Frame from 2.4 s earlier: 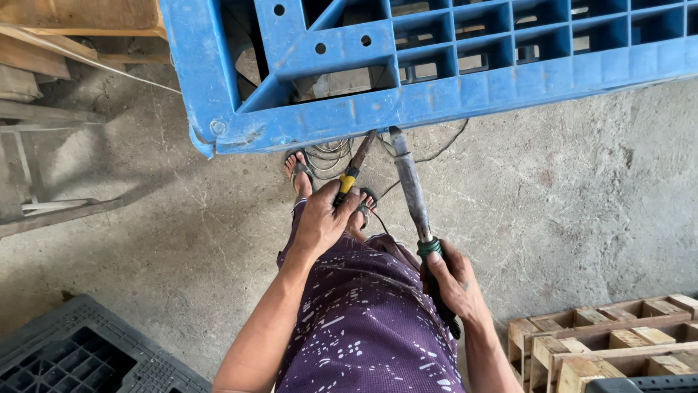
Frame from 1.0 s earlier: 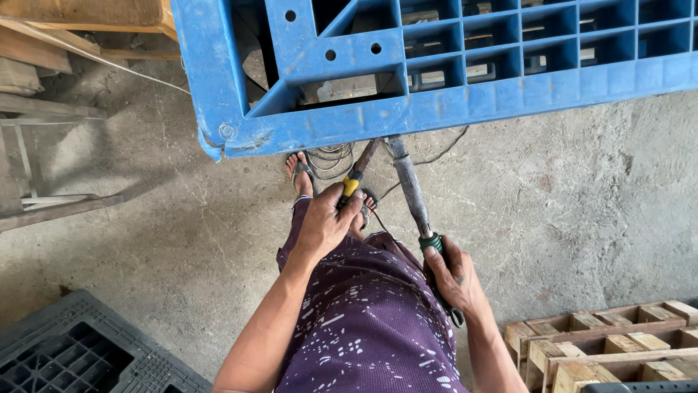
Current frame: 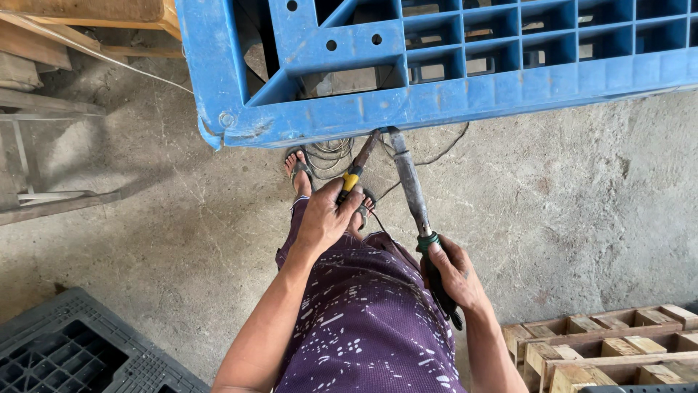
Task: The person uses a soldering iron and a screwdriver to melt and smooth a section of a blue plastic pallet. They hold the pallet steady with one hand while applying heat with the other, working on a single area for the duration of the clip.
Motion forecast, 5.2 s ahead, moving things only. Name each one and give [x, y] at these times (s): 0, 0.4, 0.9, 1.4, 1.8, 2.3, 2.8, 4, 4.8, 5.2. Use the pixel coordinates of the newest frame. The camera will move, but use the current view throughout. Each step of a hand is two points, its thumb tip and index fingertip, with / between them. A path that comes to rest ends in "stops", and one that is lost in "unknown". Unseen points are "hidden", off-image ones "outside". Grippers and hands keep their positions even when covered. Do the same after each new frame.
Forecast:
soldering iron with green and black handle: [425, 230] [430, 231] [426, 228] [425, 230] [423, 229] [428, 227] [427, 230] [433, 227] [465, 212] [462, 210]
left hand: [363, 193]/[361, 197] [361, 192]/[360, 193] [361, 191]/[359, 193] [361, 192]/[359, 195] [360, 191]/[360, 193] [359, 192]/[356, 195] [360, 192]/[357, 198] [358, 193]/[355, 196] [356, 193]/[345, 195] [355, 191]/[346, 195]
right hand: [432, 243]/[420, 250] [436, 245]/[422, 250] [430, 243]/[423, 248] [426, 247]/[424, 249] [424, 245]/[425, 250] [427, 243]/[434, 253] [427, 245]/[430, 251] [430, 258]/[438, 244] [477, 259]/[484, 204] [476, 255]/[480, 201]

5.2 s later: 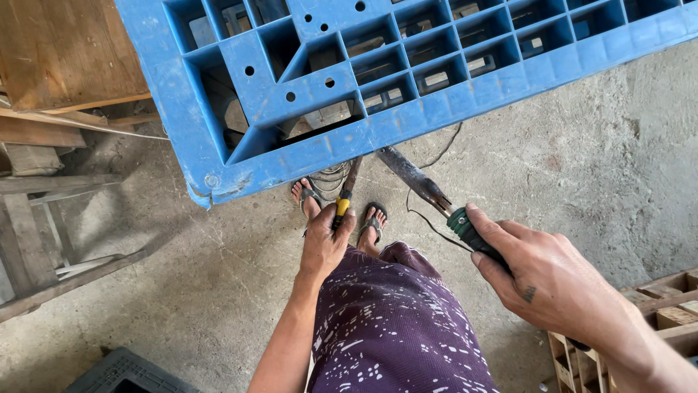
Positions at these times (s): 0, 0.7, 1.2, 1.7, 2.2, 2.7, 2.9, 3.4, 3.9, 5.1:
soldering iron with green and black handle: [453, 216] [457, 205] [446, 211] [436, 215] [424, 234] [426, 221] [429, 217] [432, 216] [429, 217] [435, 215]
screwdriver with yellow and black handle: [344, 202] [341, 201] [339, 200] [336, 198] [326, 191] [328, 198] stops
left hand: [353, 212]/[346, 216] [351, 211]/[344, 216] [347, 211]/[343, 217] [346, 210]/[340, 215] [334, 206]/[338, 204] [337, 207]/[326, 218] stops
right hand: [474, 258]/[469, 203] [484, 259]/[466, 203] [475, 261]/[453, 211] [461, 268]/[440, 214] [436, 278]/[441, 232] [435, 263]/[438, 216] [439, 259]/[441, 213] [444, 257]/[445, 212] [441, 258]/[439, 214] [439, 264]/[440, 215]

